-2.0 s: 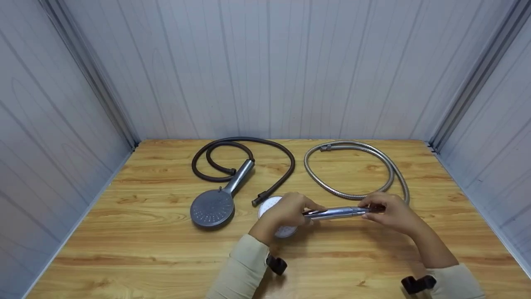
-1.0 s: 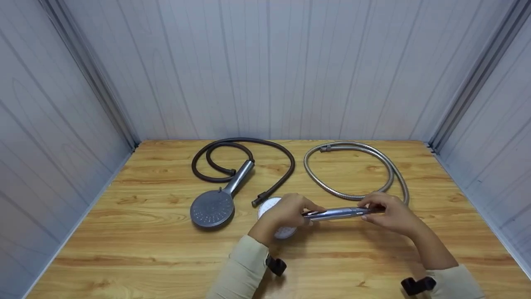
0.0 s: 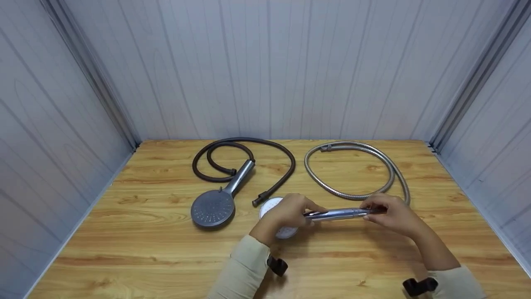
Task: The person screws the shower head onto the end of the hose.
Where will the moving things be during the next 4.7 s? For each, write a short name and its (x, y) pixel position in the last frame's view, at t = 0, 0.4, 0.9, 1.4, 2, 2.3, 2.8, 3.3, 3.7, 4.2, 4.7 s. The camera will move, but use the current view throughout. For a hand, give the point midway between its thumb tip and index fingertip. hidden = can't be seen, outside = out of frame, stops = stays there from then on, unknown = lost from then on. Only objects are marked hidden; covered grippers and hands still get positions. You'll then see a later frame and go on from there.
chrome shower head with white face: (309, 216) (310, 217) (310, 217) (311, 218) (311, 219) (313, 219) (318, 220) (328, 221) (335, 220) (341, 221) (345, 219)
left hand: (316, 216) (316, 216) (316, 217) (317, 218) (318, 219) (319, 221) (323, 221) (331, 222) (337, 221) (342, 221) (346, 219)
right hand: (359, 212) (360, 212) (359, 212) (358, 214) (358, 215) (360, 215) (367, 214) (376, 214) (382, 212) (385, 213) (387, 211)

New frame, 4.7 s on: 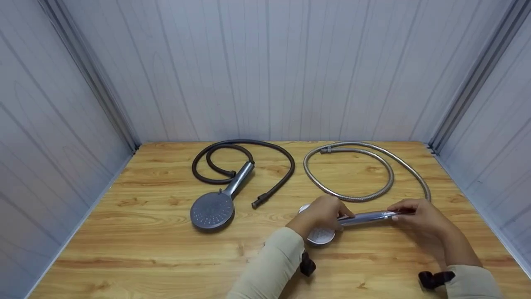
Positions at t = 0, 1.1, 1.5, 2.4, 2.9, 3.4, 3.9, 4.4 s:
chrome shower head with white face: (345, 221) (352, 219) stops
left hand: (346, 221) (356, 218) (357, 218) (358, 217) (358, 209) (359, 204) (356, 200) (350, 196)
right hand: (387, 213) (393, 207) (394, 206) (395, 202) (395, 202) (392, 201) (388, 203) (383, 201)

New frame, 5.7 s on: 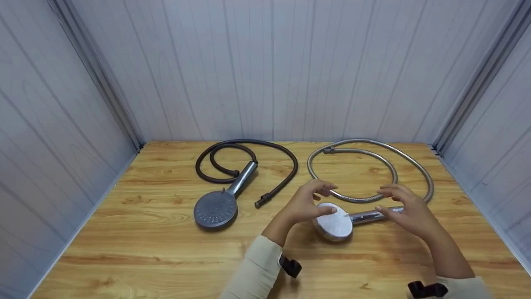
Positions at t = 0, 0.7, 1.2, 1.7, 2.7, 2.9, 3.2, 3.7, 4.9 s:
left hand: (334, 197) (317, 196) (307, 194) (298, 194) (278, 191) (271, 188) (266, 187) (262, 185) (249, 183)
right hand: (374, 198) (364, 199) (358, 197) (350, 197) (331, 198) (328, 198) (327, 200) (324, 202) (313, 209)

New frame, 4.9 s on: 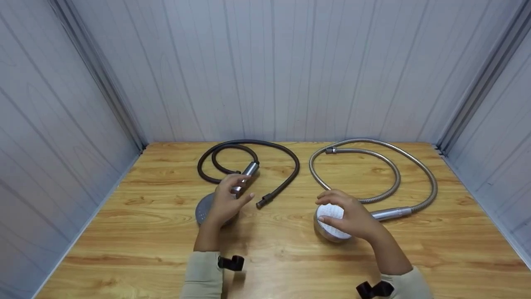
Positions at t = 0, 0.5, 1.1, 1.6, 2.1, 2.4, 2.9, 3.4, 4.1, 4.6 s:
left hand: (250, 184) (245, 182) (237, 183) (235, 184) (235, 189) stops
right hand: (314, 211) (310, 214) (308, 216) (304, 219) (301, 221) (297, 222) (286, 219) (277, 212) (268, 207) (268, 203)

